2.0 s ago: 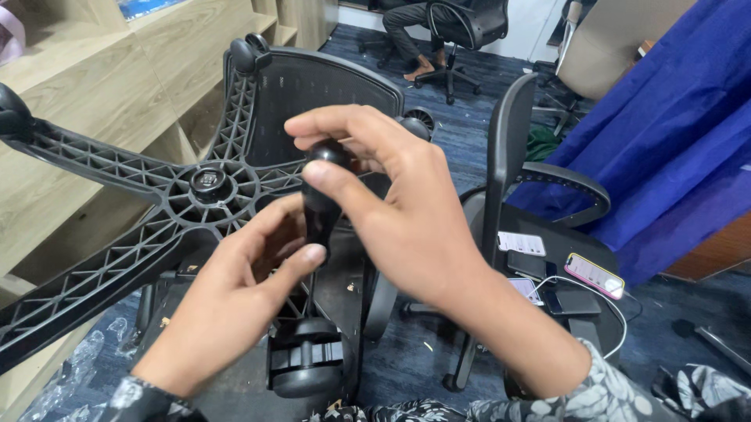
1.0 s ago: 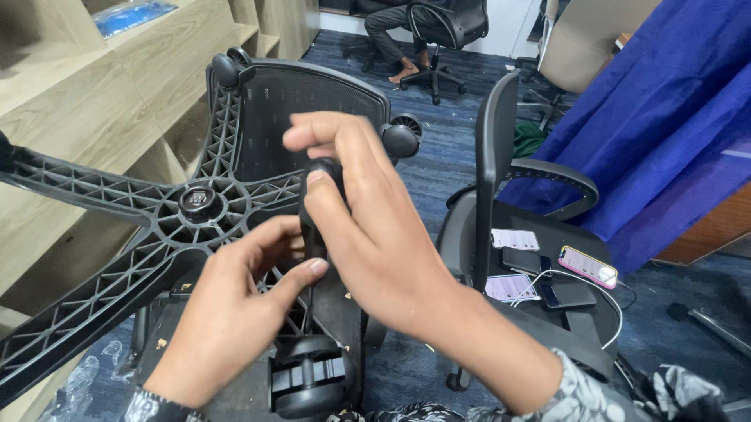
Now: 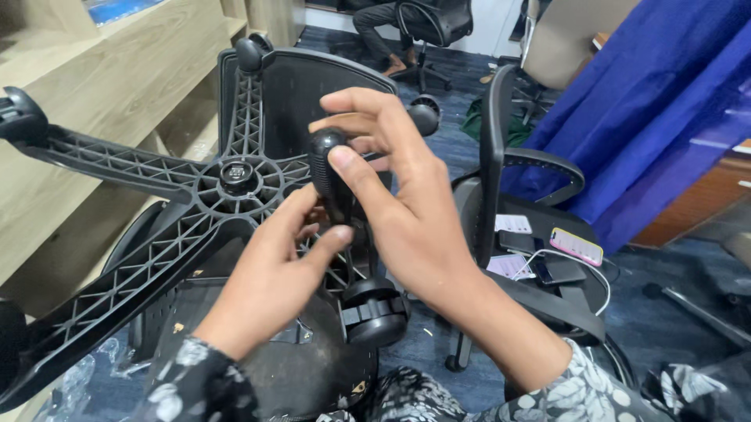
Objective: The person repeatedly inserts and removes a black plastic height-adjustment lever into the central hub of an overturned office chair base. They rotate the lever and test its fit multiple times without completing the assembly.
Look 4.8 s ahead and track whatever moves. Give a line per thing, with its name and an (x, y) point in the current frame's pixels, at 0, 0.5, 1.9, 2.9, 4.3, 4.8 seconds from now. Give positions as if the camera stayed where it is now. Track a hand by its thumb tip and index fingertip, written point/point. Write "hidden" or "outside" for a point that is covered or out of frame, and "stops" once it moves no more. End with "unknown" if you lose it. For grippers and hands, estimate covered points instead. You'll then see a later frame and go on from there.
black-handled screwdriver: (336, 184) (342, 186) (356, 192) (338, 189) (346, 176) (331, 166)
left hand: (355, 234)/(345, 200) (350, 234)/(345, 192) (364, 240)/(367, 187) (332, 231)/(354, 193) (358, 228)/(350, 206) (352, 215)/(344, 191)
right hand: (337, 153)/(329, 107) (320, 159)/(321, 117) (353, 168)/(340, 101) (309, 171)/(318, 132) (306, 153)/(304, 126) (332, 133)/(314, 108)

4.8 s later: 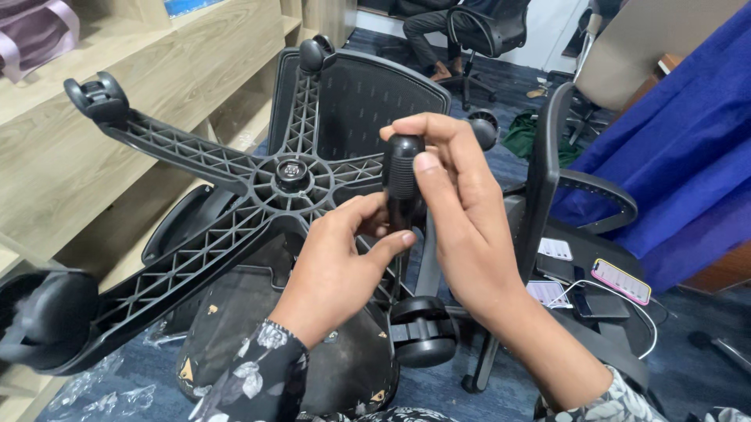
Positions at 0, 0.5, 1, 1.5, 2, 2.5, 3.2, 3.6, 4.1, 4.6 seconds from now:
black-handled screwdriver: (401, 190) (410, 197) (409, 191) (429, 205) (422, 212) (435, 205) (424, 208) (420, 210) (430, 217) (452, 211)
left hand: (411, 240)/(404, 213) (402, 242)/(413, 202) (414, 242)/(415, 203) (431, 253)/(433, 205) (428, 252)/(421, 217) (430, 256)/(420, 227) (441, 266)/(398, 244) (415, 264)/(402, 234) (415, 273)/(428, 238) (440, 267)/(438, 207)
right hand: (417, 161)/(401, 133) (436, 164)/(409, 138) (417, 170)/(426, 142) (429, 180)/(418, 135) (416, 189)/(408, 144) (420, 182)/(422, 140) (425, 177)/(428, 148) (405, 195)/(419, 162) (432, 190)/(446, 119) (437, 174)/(451, 150)

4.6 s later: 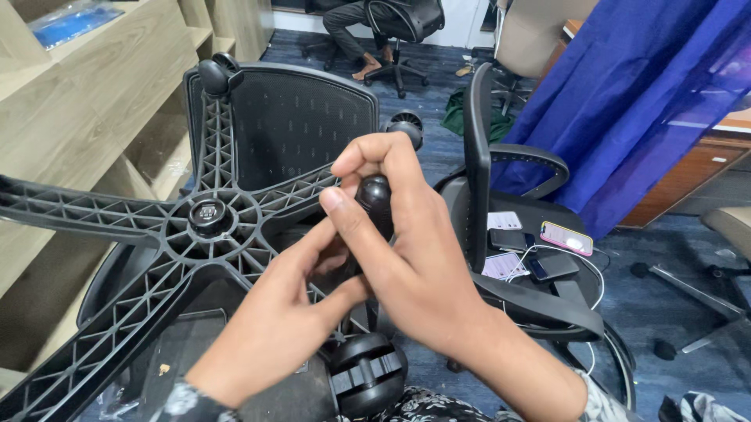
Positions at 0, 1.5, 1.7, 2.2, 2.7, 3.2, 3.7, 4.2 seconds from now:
black-handled screwdriver: (368, 225) (341, 248) (344, 244) (328, 250) (348, 241) (346, 242) (324, 227) (337, 230)
left hand: (371, 282)/(362, 218) (346, 291)/(343, 251) (356, 287)/(335, 263) (346, 279)/(329, 263) (357, 292)/(340, 253) (353, 286)/(347, 252) (343, 276)/(323, 248) (347, 288)/(341, 264)
right hand: (336, 196)/(347, 167) (329, 245)/(311, 199) (329, 227)/(308, 185) (302, 245)/(294, 203) (314, 234)/(298, 187) (317, 223)/(299, 165) (286, 226)/(292, 165) (291, 224)/(288, 172)

